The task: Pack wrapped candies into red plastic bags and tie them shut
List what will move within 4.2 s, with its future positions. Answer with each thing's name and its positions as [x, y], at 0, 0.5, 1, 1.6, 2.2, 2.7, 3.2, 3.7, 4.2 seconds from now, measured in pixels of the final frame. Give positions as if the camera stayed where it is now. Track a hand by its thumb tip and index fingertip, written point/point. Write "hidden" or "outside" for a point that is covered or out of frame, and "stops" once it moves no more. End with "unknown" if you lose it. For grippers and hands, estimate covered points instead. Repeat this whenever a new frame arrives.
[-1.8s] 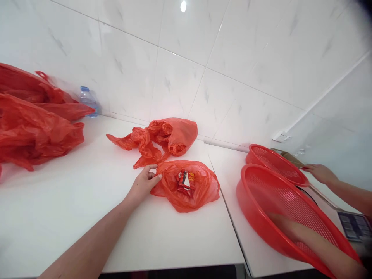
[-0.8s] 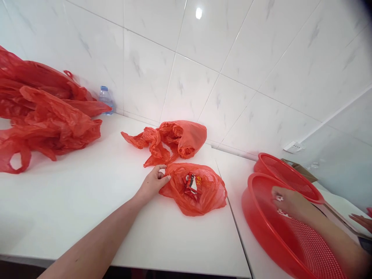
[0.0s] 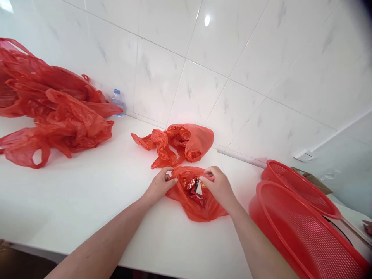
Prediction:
red plastic bag: [195, 196] [200, 195] [202, 196] [200, 197] [202, 196] [201, 197] [201, 200] [210, 188] [224, 195]
left hand: [177, 178]/[175, 171] [179, 178]/[175, 170] [174, 186]/[172, 172] [170, 188]/[166, 174] [176, 191]/[169, 180] [167, 187]/[167, 178] [178, 193]/[170, 175] [187, 161]/[191, 148] [196, 148]/[191, 129]
right hand: [204, 178]/[206, 177] [228, 201]/[239, 195] [235, 202]/[234, 208] [232, 209]/[234, 217] [223, 214]/[224, 218] [228, 216]/[229, 222] [227, 215]/[227, 219] [242, 188]/[239, 187] [280, 188]/[281, 175]

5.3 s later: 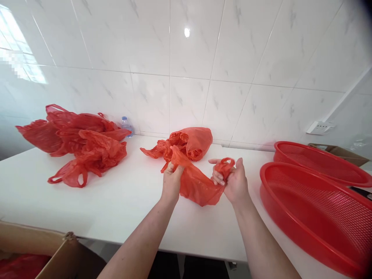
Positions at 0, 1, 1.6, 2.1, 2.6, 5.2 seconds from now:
left hand: [184, 163]/[185, 162] [194, 164]/[195, 169] [189, 164]/[192, 164] [195, 166]/[198, 167] [194, 166]/[193, 168] [52, 187]/[11, 175]
right hand: [235, 158]/[215, 162] [206, 165]/[202, 171] [205, 169]/[197, 166] [205, 174]/[199, 170] [211, 166]/[208, 164] [197, 177]/[195, 178]

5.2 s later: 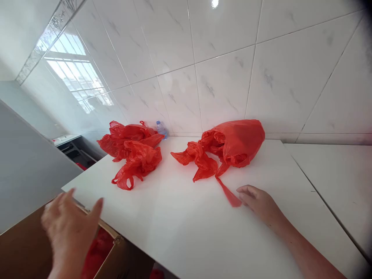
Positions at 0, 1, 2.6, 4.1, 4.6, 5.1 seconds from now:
red plastic bag: [202, 162] [201, 167] [232, 213] hidden [247, 230] [245, 223]
left hand: [102, 198]/[78, 188] [198, 177]/[199, 177] outside unknown
right hand: [241, 195]/[238, 194] [230, 179]/[229, 171] [266, 188]/[263, 189] unknown

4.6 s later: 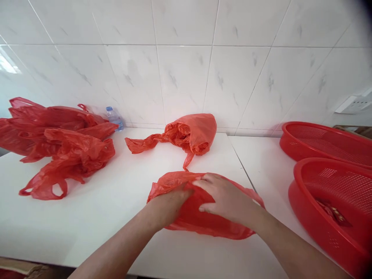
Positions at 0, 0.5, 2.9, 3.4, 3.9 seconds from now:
red plastic bag: [201, 206] [200, 202] [201, 193] stops
handful of red candy packets: [332, 212] [332, 212] hidden [344, 172] [200, 187]
right hand: [204, 204]/[196, 188] [210, 208]/[202, 175] unknown

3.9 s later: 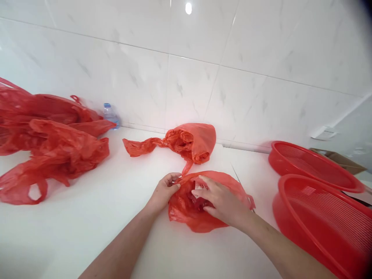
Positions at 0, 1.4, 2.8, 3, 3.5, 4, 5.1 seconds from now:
red plastic bag: [205, 203] [201, 191] [198, 191] [198, 189] [213, 192] [233, 220] [205, 196]
handful of red candy packets: [201, 198] [194, 187] [197, 187] [198, 186] [208, 184] hidden hidden
left hand: [182, 184]/[182, 176] [172, 175]/[169, 169] [171, 183]/[161, 169] [165, 175]/[157, 162] [158, 156]/[150, 145] [161, 145]/[151, 125] [188, 173]/[190, 171]
right hand: [208, 201]/[194, 193] [200, 197]/[197, 186] [227, 182]/[227, 182] [230, 182]/[229, 185] [264, 174]/[264, 183] [288, 169]/[284, 164] [242, 161]/[235, 161]

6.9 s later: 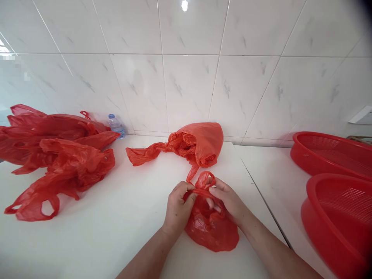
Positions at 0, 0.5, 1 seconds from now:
left hand: [195, 193]/[199, 194] [197, 193]/[195, 196] [201, 202]/[205, 205]
right hand: [211, 185]/[205, 190] [208, 197]/[206, 189] [215, 193]/[209, 188]

